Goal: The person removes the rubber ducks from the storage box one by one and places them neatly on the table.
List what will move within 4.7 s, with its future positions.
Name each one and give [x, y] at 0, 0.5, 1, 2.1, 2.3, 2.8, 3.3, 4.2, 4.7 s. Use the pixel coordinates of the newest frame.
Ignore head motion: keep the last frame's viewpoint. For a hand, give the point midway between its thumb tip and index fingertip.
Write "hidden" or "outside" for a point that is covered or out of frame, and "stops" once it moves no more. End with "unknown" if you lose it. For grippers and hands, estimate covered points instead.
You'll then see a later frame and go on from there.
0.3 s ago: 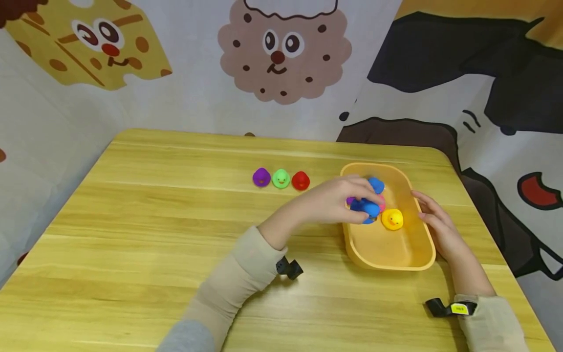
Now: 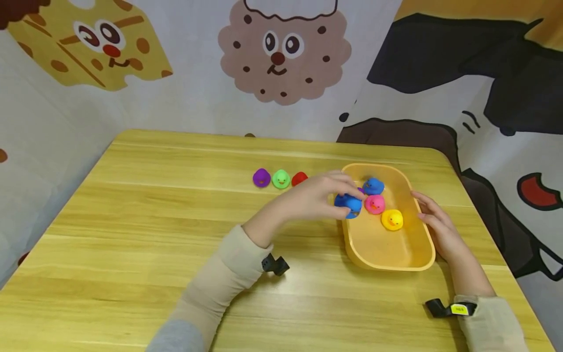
blue rubber duck: [348, 205] [320, 196] [295, 185] [256, 170] [251, 169] [243, 170] [242, 174] stops
left hand: [358, 207] [327, 195] [299, 184] [258, 167] [253, 166] [244, 167] [243, 171] [244, 174] [245, 167]

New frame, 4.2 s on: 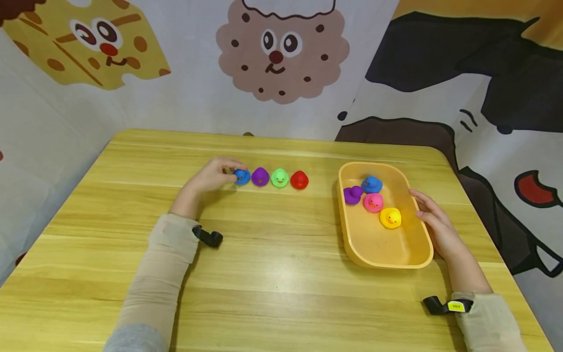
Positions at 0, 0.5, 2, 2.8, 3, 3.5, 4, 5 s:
left hand: [242, 173] [243, 166] [312, 180] [359, 200] [366, 204] [385, 214] [396, 212] [402, 218]

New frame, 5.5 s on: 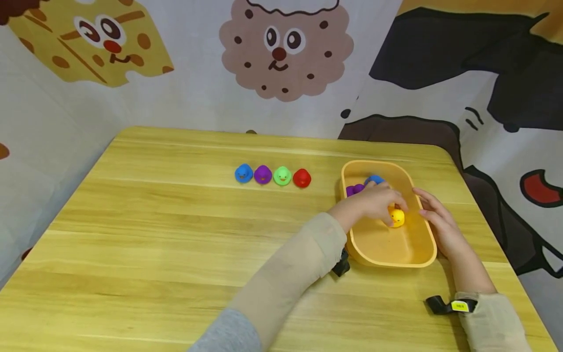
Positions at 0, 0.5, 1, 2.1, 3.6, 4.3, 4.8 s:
yellow rubber duck: [395, 217] [396, 214] [397, 207] [385, 201] [314, 188] [265, 177] [232, 172]
left hand: [405, 220] [406, 217] [407, 210] [397, 203] [323, 188] [271, 178] [237, 171]

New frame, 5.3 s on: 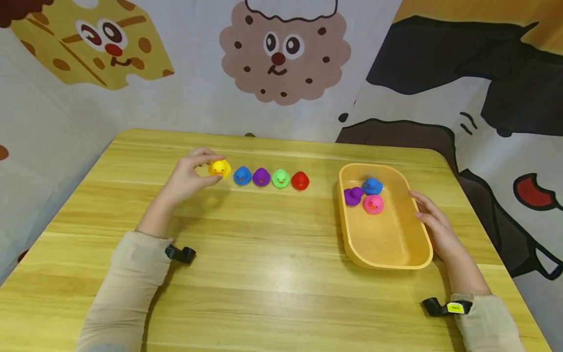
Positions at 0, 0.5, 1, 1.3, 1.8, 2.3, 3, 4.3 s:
left hand: [224, 168] [220, 166] [222, 169] [222, 172] [222, 172] [222, 171] [240, 163] [322, 176]

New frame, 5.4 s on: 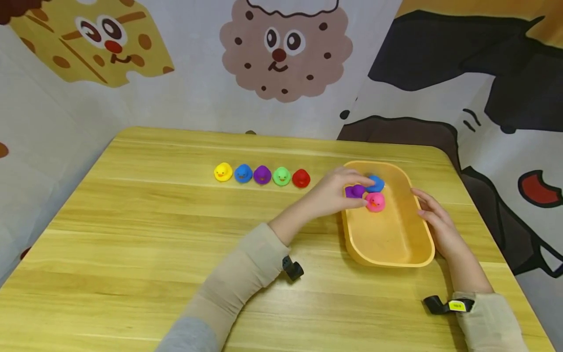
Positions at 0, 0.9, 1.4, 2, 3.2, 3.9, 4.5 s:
pink rubber duck: [375, 201] [375, 201] [376, 202] [375, 201] [376, 201] [383, 190] [376, 187]
left hand: [373, 195] [383, 196] [384, 198] [383, 200] [384, 201] [389, 190] [382, 189]

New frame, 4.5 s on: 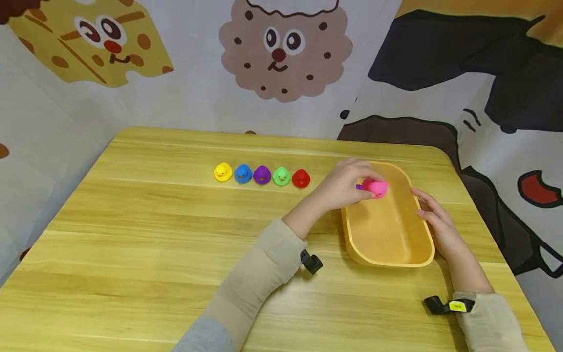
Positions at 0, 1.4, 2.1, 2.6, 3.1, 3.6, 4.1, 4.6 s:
pink rubber duck: [376, 188] [314, 179] [276, 173] [252, 169] [233, 168] [218, 167] [208, 165] [200, 166]
left hand: [382, 189] [318, 180] [277, 174] [253, 169] [232, 167] [218, 165] [205, 163] [198, 164]

